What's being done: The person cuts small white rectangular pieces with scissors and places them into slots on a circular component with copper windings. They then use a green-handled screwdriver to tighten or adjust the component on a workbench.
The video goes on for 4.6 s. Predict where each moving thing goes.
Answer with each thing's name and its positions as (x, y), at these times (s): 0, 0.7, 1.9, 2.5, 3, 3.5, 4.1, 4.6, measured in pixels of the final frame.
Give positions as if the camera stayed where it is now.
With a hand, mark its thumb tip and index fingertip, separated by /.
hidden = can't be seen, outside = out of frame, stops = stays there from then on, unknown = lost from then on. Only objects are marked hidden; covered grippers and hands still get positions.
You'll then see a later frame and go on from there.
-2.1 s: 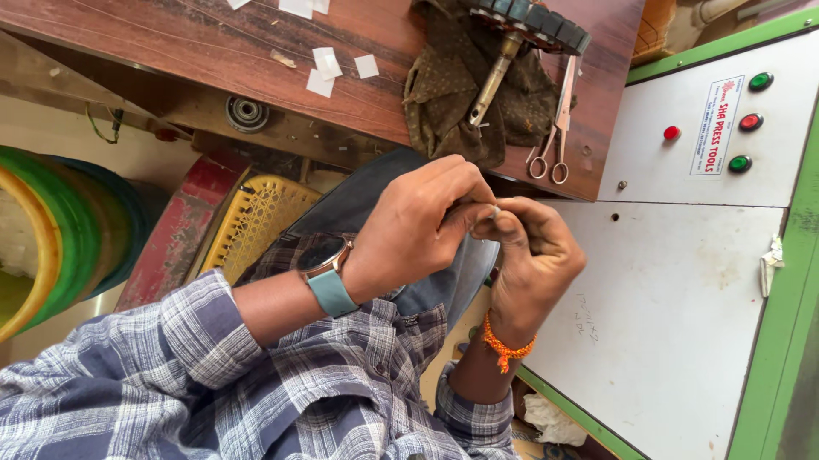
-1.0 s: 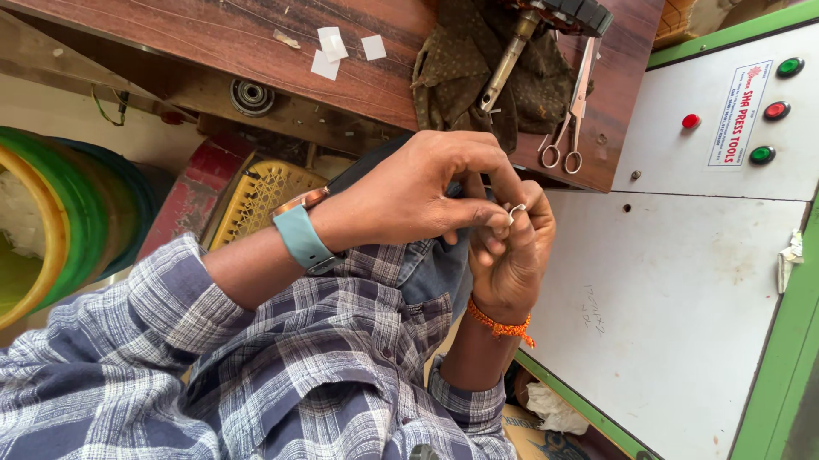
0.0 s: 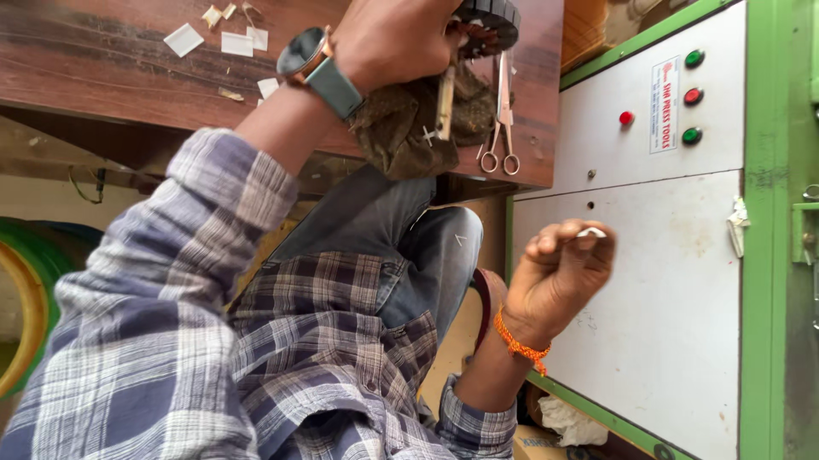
circular stator with copper windings and shaft: (476, 28) (444, 65) (451, 57) (466, 75) (477, 84) (452, 95) (453, 92) (463, 97)
small folded white insulation piece: (591, 233) (456, 105) (471, 114) (490, 98) (498, 104) (484, 113) (466, 109) hidden
left hand: (461, 38)/(457, 12) (442, 78)/(447, 25) (452, 76)/(468, 36) (463, 86)/(474, 57) (466, 93)/(485, 58) (457, 114)/(475, 69) (446, 119)/(443, 100) (454, 130)/(447, 107)
right hand: (588, 238)/(588, 231) (462, 101)/(470, 102) (472, 106)/(486, 102) (500, 94)/(502, 93) (510, 106)/(512, 102) (493, 113)/(502, 105) (475, 107)/(481, 103) (489, 117)/(481, 105)

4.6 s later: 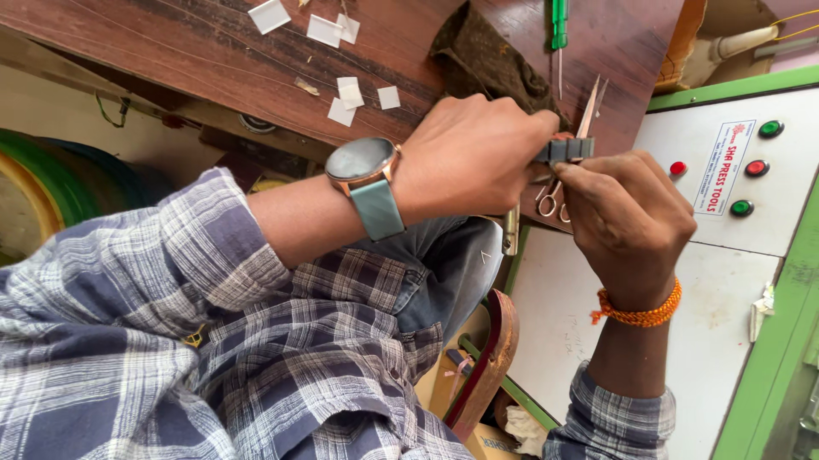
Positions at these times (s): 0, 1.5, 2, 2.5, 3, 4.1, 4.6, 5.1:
circular stator with copper windings and shaft: (553, 151) (603, 156) (597, 128) (588, 112) (585, 115) (519, 181) (506, 194) (503, 208)
left hand: (525, 169)/(524, 143) (554, 169)/(560, 150) (563, 149)/(559, 131) (565, 134)/(547, 122) (564, 138)/(543, 128) (515, 204)/(506, 163) (493, 225)/(494, 165) (497, 232)/(491, 186)
right hand: (569, 172)/(568, 163) (619, 187)/(607, 172) (600, 153)/(603, 144) (595, 130)/(600, 123) (597, 135)/(595, 124) (527, 195)/(548, 170) (520, 204)/(578, 159) (517, 221)/(574, 199)

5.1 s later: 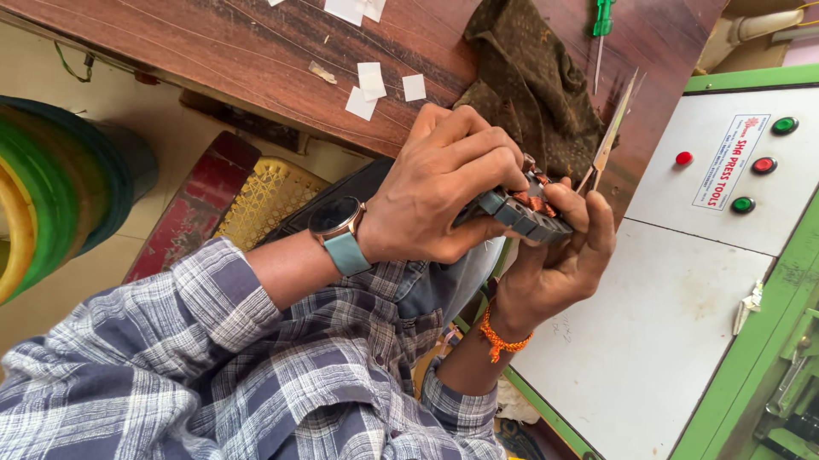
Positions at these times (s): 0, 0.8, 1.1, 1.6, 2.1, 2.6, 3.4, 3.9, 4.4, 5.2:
circular stator with copper windings and shaft: (522, 207) (565, 129) (563, 126) (554, 170) (518, 190) (540, 191) (544, 204) (604, 129) (570, 122) (583, 135)
green-handled screwdriver: (601, 28) (601, 28) (601, 28) (601, 28) (601, 28) (601, 28) (601, 28) (601, 28) (601, 28) (747, 179)
left hand: (515, 234)/(516, 187) (555, 152)/(559, 108) (546, 149)/(549, 106) (522, 186)/(549, 144) (503, 228)/(528, 201) (525, 205)/(541, 161) (514, 211)/(545, 183) (577, 133)/(630, 118) (552, 141)/(576, 99) (541, 170)/(594, 116)
right hand: (535, 221)/(595, 199) (582, 164)/(602, 152) (571, 159)/(592, 140) (567, 186)/(614, 142) (536, 203)/(561, 206) (544, 192)/(574, 172) (551, 197)/(589, 178) (617, 117)/(654, 108) (671, 33)/(649, 20) (738, 230)/(767, 206)

